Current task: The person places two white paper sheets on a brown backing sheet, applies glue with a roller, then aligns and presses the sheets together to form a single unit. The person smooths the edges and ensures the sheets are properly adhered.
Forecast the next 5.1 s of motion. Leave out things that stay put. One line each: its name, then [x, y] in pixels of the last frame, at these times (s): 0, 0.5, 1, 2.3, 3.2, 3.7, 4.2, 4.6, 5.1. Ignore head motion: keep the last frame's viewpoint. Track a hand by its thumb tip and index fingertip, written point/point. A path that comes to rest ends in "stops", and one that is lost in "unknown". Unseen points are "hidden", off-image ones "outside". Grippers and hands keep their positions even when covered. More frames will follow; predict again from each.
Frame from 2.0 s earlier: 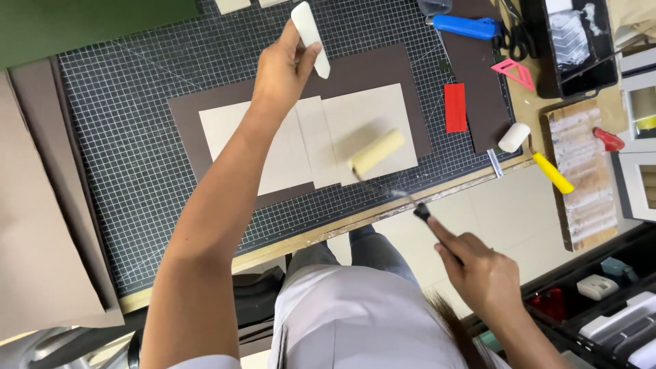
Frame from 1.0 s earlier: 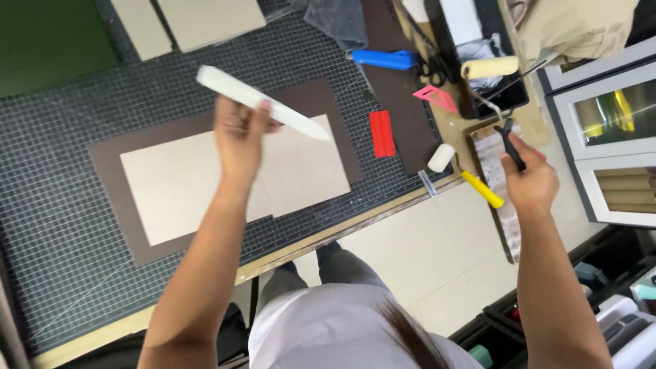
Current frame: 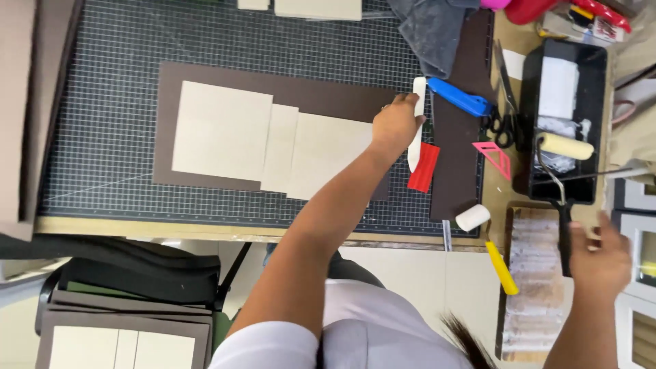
left hand: [420, 117]/[415, 101] [172, 135]/[157, 117] [171, 120]/[169, 107] [128, 132]/[126, 111] [159, 153]/[169, 140] [159, 151]/[168, 138] stops
right hand: [575, 223]/[601, 211] [316, 179]/[315, 164] [266, 173]/[266, 159] [257, 124]/[255, 114] [254, 136]/[260, 126] stops

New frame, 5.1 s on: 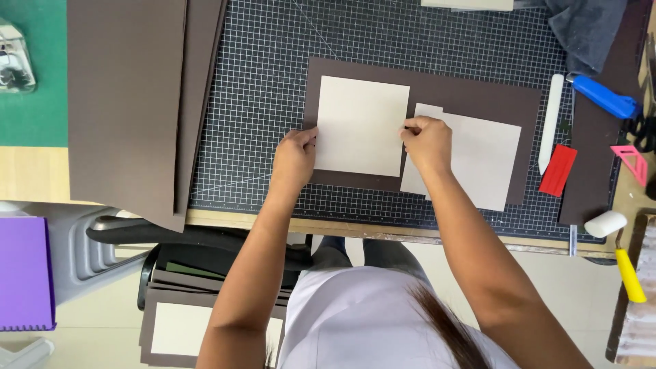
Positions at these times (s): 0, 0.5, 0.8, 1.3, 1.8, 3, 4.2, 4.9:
narrow white spine strip: [413, 170] [413, 170] [413, 170] [413, 170] [413, 170] [413, 170] [483, 216] [560, 186]
square white sheet: [475, 161] [475, 161] [475, 161] [475, 161] [475, 161] [475, 161] [488, 189] [485, 188]
left hand: [308, 145]/[315, 132] [308, 147]/[315, 134] [306, 147]/[315, 132] [315, 106]/[322, 96] [313, 107]/[321, 96] [422, 106]/[427, 105] [426, 209]/[454, 164] [499, 207]/[515, 121]
right hand: [405, 132]/[406, 123] [406, 131]/[407, 124] [407, 131]/[407, 123] [410, 129]/[406, 122] [411, 132]/[407, 123] [408, 244]/[405, 234] [456, 264]/[466, 253] [466, 210]/[499, 184]

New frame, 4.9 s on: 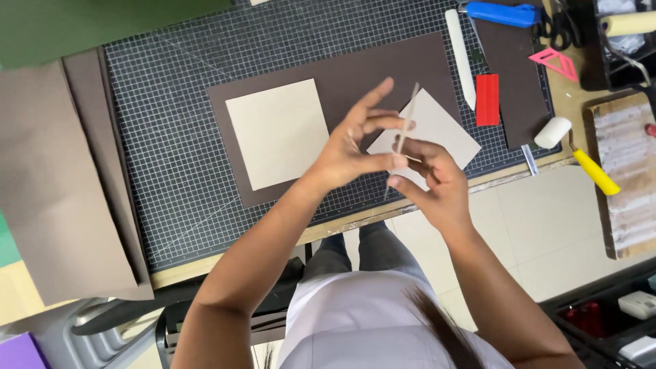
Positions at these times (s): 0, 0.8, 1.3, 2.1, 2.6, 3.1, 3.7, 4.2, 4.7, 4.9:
narrow white spine strip: [403, 141] [348, 113] [337, 118] stops
left hand: [408, 168]/[390, 81] [327, 161]/[312, 94] [330, 159]/[313, 94] stops
right hand: [385, 181]/[403, 145] [340, 132]/[356, 106] [329, 135]/[343, 108] [330, 134]/[341, 108] [328, 135]/[341, 109] [329, 137]/[342, 107] [335, 136]/[343, 107] stops

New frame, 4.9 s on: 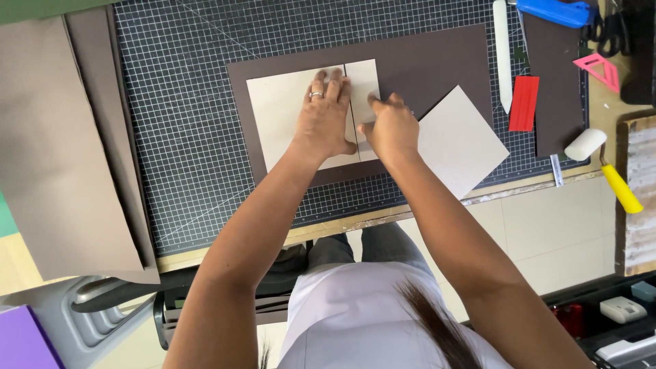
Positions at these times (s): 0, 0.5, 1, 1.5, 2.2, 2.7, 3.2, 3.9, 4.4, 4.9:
left hand: [355, 150]/[346, 80] [356, 149]/[347, 80] [352, 151]/[346, 83] [351, 152]/[346, 83] [351, 152]/[346, 84] [354, 150]/[346, 80] [353, 150]/[346, 80] [348, 149]/[351, 116] [354, 164]/[358, 140] [373, 155]/[361, 132]
right hand: [361, 128]/[370, 98] [356, 137]/[371, 98] [363, 157]/[368, 146] [375, 156]/[366, 149] [377, 157]/[367, 149] [384, 151]/[369, 151] [385, 150]/[368, 151] [367, 78]/[358, 67] [352, 73]/[345, 62] [355, 71]/[348, 63]

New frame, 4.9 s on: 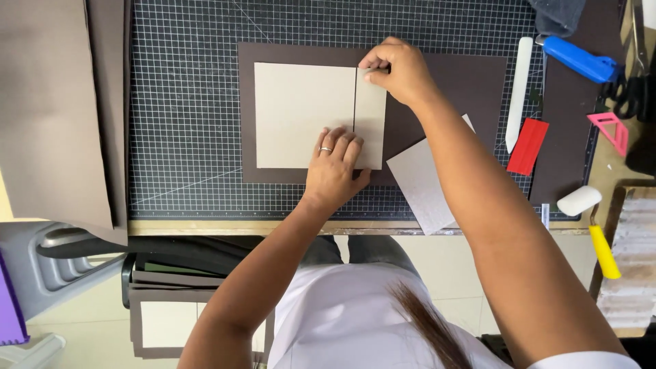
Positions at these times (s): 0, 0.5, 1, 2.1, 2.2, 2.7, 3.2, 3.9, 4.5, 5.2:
left hand: [366, 166]/[360, 141] [373, 162]/[362, 138] [361, 164]/[350, 142] [340, 160]/[344, 154] [341, 159]/[344, 154] [360, 174]/[353, 148] [348, 167]/[353, 147] stops
right hand: [368, 78]/[362, 68] [367, 77]/[361, 68] [366, 78]/[361, 67] [365, 78]/[360, 68] [366, 79]/[360, 68] [369, 75]/[359, 65] [387, 150]/[393, 130] [384, 147]/[386, 134] stops

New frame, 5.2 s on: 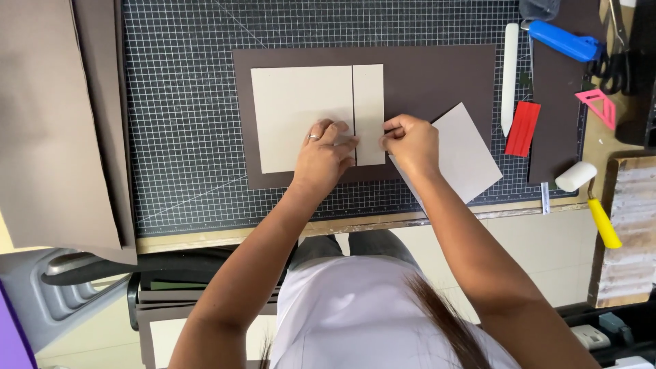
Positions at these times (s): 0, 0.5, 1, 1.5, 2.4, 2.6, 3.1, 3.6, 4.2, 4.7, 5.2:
right hand: [386, 142]/[386, 130] [385, 143]/[385, 130] [387, 141]/[385, 130] [388, 143]/[386, 130] [380, 173]/[384, 168] stops

